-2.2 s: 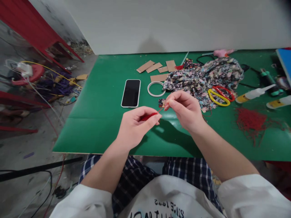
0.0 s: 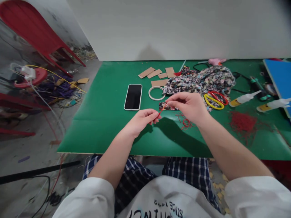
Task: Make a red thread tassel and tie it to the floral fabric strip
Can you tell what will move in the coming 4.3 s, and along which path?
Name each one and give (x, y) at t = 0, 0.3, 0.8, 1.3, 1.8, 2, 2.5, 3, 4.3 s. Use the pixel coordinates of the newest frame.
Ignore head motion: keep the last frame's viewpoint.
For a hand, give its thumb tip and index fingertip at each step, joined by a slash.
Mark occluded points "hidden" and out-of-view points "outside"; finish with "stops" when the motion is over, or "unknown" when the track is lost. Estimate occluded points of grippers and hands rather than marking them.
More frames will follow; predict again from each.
red thread bundle (tassel): (159, 114) (163, 111) (161, 110) (161, 111) (158, 112) (151, 122) (144, 126) (158, 117) (161, 117)
left hand: (160, 112)/(159, 119) (161, 115)/(162, 119) (166, 112)/(169, 107) (160, 113)/(165, 112) (156, 115)/(161, 114) (155, 120)/(160, 119) (149, 120)/(155, 128) (157, 117)/(157, 124) (163, 120)/(163, 114)
right hand: (167, 102)/(166, 102) (175, 92)/(174, 94) (166, 102)/(163, 108) (172, 101)/(169, 104) (177, 104)/(172, 108) (182, 108)/(175, 115) (180, 109)/(176, 113) (161, 118)/(154, 112) (169, 118)/(166, 120)

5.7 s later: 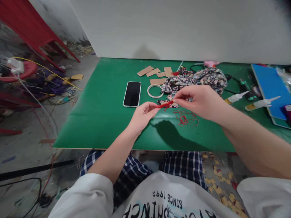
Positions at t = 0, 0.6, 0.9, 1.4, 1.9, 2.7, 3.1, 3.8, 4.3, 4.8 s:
red thread bundle (tassel): (165, 105) (167, 114) (161, 124) (163, 123) (167, 122) (171, 121) (173, 120) (171, 121) (169, 117) (160, 111)
left hand: (160, 108)/(158, 107) (165, 118)/(165, 122) (156, 127)/(150, 130) (162, 143)/(160, 128) (169, 130)/(166, 124) (171, 121)/(176, 119) (172, 122)/(175, 122) (172, 121)/(170, 123) (171, 118)/(169, 121) (162, 109)/(160, 112)
right hand: (175, 101)/(174, 104) (173, 110)/(173, 112) (169, 120)/(169, 122) (172, 120)/(171, 121) (173, 121)/(170, 120) (175, 122)/(173, 124) (178, 118)/(177, 121) (180, 115)/(180, 119) (182, 109)/(182, 114) (175, 101)/(174, 106)

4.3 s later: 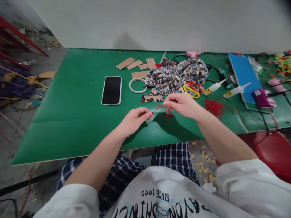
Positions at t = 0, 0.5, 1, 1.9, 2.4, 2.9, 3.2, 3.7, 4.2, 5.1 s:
red thread bundle (tassel): (151, 113) (142, 107) (136, 102) (138, 105) (138, 105) (139, 106) stops
left hand: (153, 113)/(152, 117) (143, 105)/(143, 109) (135, 101)/(136, 105) (138, 104)/(139, 107) (138, 104)/(138, 108) (139, 105)/(140, 108) stops
right hand: (164, 103)/(165, 108) (156, 95)/(157, 100) (183, 107)/(182, 108) (200, 100)/(198, 100) (191, 105)/(190, 107) (197, 107)/(192, 105) (196, 109)/(192, 112) (185, 105)/(184, 106) (186, 102)/(186, 105) (170, 98)/(170, 101)

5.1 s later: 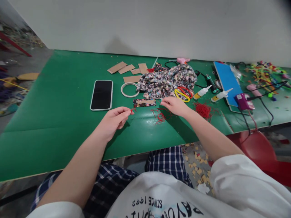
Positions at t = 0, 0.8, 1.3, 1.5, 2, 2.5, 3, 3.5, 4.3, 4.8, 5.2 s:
right hand: (162, 103)/(162, 105) (177, 111)/(178, 112) (176, 107)/(176, 108) (178, 107)/(178, 108) (178, 113)/(178, 114) (172, 107)/(171, 106) (162, 110)/(157, 108) (158, 113)/(150, 111) (182, 102)/(178, 101) (174, 111)/(171, 109) (175, 108)/(175, 109)

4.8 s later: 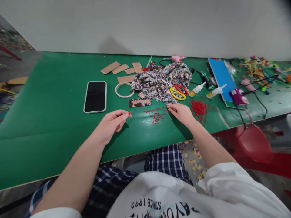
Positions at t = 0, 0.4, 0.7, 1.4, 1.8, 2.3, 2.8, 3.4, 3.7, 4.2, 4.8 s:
red thread bundle (tassel): (130, 115) (129, 115) (129, 115) (129, 114) (129, 115) (129, 115) (146, 98) (137, 103) (138, 106) (140, 106) (145, 107)
single red thread strand: (157, 110) (158, 109) (159, 109) (166, 110) (165, 110) (165, 110) (158, 103) (149, 100) (148, 103) (150, 103) (151, 105)
left hand: (130, 113)/(130, 117) (129, 114)/(130, 117) (129, 114)/(130, 117) (129, 114)/(129, 117) (129, 114)/(129, 117) (129, 114)/(130, 117) (145, 95)/(149, 101) (147, 100)/(145, 103) (148, 103)/(147, 104) (148, 104)/(146, 105) (152, 108)/(150, 109)
right hand: (170, 109)/(167, 108) (171, 107)/(171, 107) (174, 108)/(174, 108) (179, 110)/(179, 111) (176, 111)/(176, 112) (176, 111)/(176, 111) (168, 105)/(169, 108) (156, 98)/(152, 96) (152, 97)/(151, 98) (152, 102)/(150, 103) (152, 104)/(153, 106)

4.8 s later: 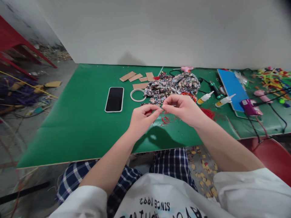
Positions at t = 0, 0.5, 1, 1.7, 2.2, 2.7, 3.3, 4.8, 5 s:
red thread bundle (tassel): (157, 109) (158, 109) (155, 115) (153, 119) (144, 117) (134, 110) (135, 111) (144, 108) (143, 110)
single red thread strand: (162, 108) (165, 99) (165, 101) (166, 107) (164, 111) (143, 112) (137, 115) (147, 107) (147, 106)
left hand: (162, 110)/(160, 111) (158, 110)/(157, 113) (156, 113)/(155, 118) (157, 121)/(153, 123) (152, 120)/(149, 121) (142, 111)/(140, 113) (136, 105)/(140, 103) (141, 112)/(144, 107) (141, 112)/(142, 108)
right hand: (163, 107)/(164, 109) (171, 88)/(173, 90) (175, 88)/(177, 90) (178, 93)/(180, 95) (184, 104)/(178, 103) (145, 110)/(144, 114) (137, 115)/(136, 121) (144, 107)/(146, 110) (144, 107)/(146, 109)

